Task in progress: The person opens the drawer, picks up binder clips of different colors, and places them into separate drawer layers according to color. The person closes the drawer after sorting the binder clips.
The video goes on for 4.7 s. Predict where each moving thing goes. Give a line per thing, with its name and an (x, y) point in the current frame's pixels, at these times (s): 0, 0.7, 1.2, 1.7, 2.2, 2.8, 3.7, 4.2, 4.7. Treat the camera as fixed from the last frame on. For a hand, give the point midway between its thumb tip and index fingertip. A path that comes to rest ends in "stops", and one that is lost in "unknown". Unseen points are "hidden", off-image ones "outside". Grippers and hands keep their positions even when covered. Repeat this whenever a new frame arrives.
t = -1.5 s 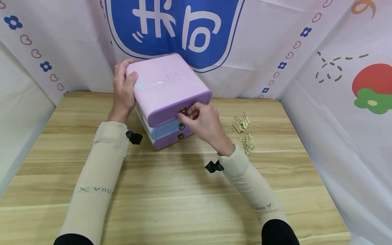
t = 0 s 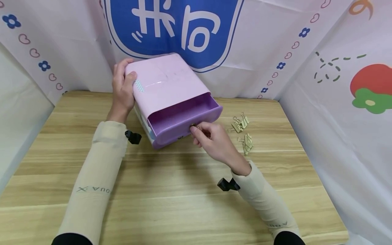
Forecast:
gold binder clip: (246, 148) (246, 148) (246, 148) (246, 148) (246, 148) (245, 149) (245, 139) (241, 123) (240, 104)
right hand: (187, 134) (190, 142) (210, 139) (235, 134) (245, 146) (243, 150) (240, 140) (236, 123) (234, 104)

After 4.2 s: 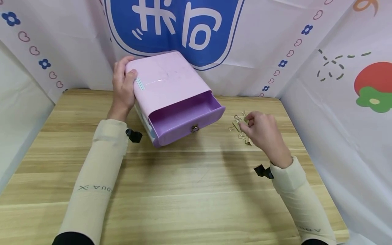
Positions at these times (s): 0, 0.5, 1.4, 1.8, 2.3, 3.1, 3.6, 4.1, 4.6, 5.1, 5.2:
gold binder clip: (243, 122) (241, 103) (204, 106) (199, 108) stops
gold binder clip: (247, 140) (247, 140) (247, 140) (247, 140) (247, 140) (247, 140) (247, 140) (249, 138) (248, 137) (247, 132) (247, 131)
right hand: (238, 122) (235, 102) (200, 103) (203, 100) (222, 97) (238, 117) (243, 129) (243, 138) (240, 139) (241, 135) (241, 134)

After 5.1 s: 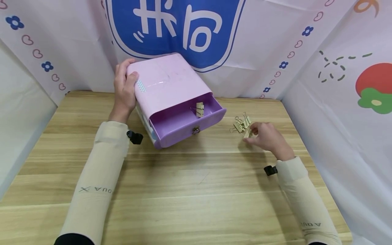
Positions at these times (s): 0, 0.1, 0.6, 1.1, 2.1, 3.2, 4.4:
gold binder clip: (247, 133) (247, 132) (244, 122) (236, 105) (192, 106) (190, 118) (190, 118)
right hand: (242, 136) (241, 135) (239, 124) (228, 107) (185, 111) (219, 99) (232, 124)

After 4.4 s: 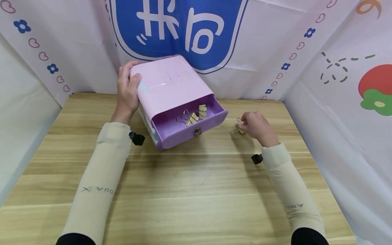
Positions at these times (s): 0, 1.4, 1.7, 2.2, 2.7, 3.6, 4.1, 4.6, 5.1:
gold binder clip: (240, 128) (239, 123) (238, 118) (240, 107) (235, 98) (201, 106) (178, 115) (168, 121) (170, 129)
right hand: (234, 125) (236, 121) (238, 115) (241, 104) (236, 95) (199, 101) (173, 111) (162, 118) (169, 111)

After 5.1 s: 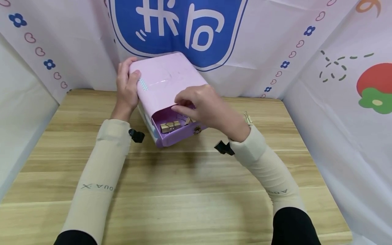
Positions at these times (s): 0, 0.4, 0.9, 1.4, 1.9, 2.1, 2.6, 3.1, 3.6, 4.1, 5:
gold binder clip: (248, 120) (248, 120) (248, 120) (248, 120) (248, 120) (248, 120) (248, 120) (246, 122) (247, 117) (249, 113) (244, 97)
right hand: (169, 108) (194, 99) (221, 100) (238, 106) (242, 112) (242, 113) (240, 114) (240, 117) (246, 113) (249, 108) (243, 90)

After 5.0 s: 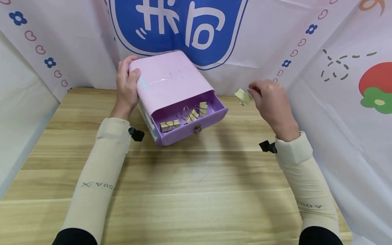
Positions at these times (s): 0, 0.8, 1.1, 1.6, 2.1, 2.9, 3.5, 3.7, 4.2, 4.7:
gold binder clip: (243, 97) (210, 100) (192, 107) (172, 114) (171, 118) (172, 117) (179, 110) stops
right hand: (243, 89) (210, 92) (190, 99) (169, 108) (167, 110) (173, 110) (178, 106) (178, 108) (198, 111) (207, 127)

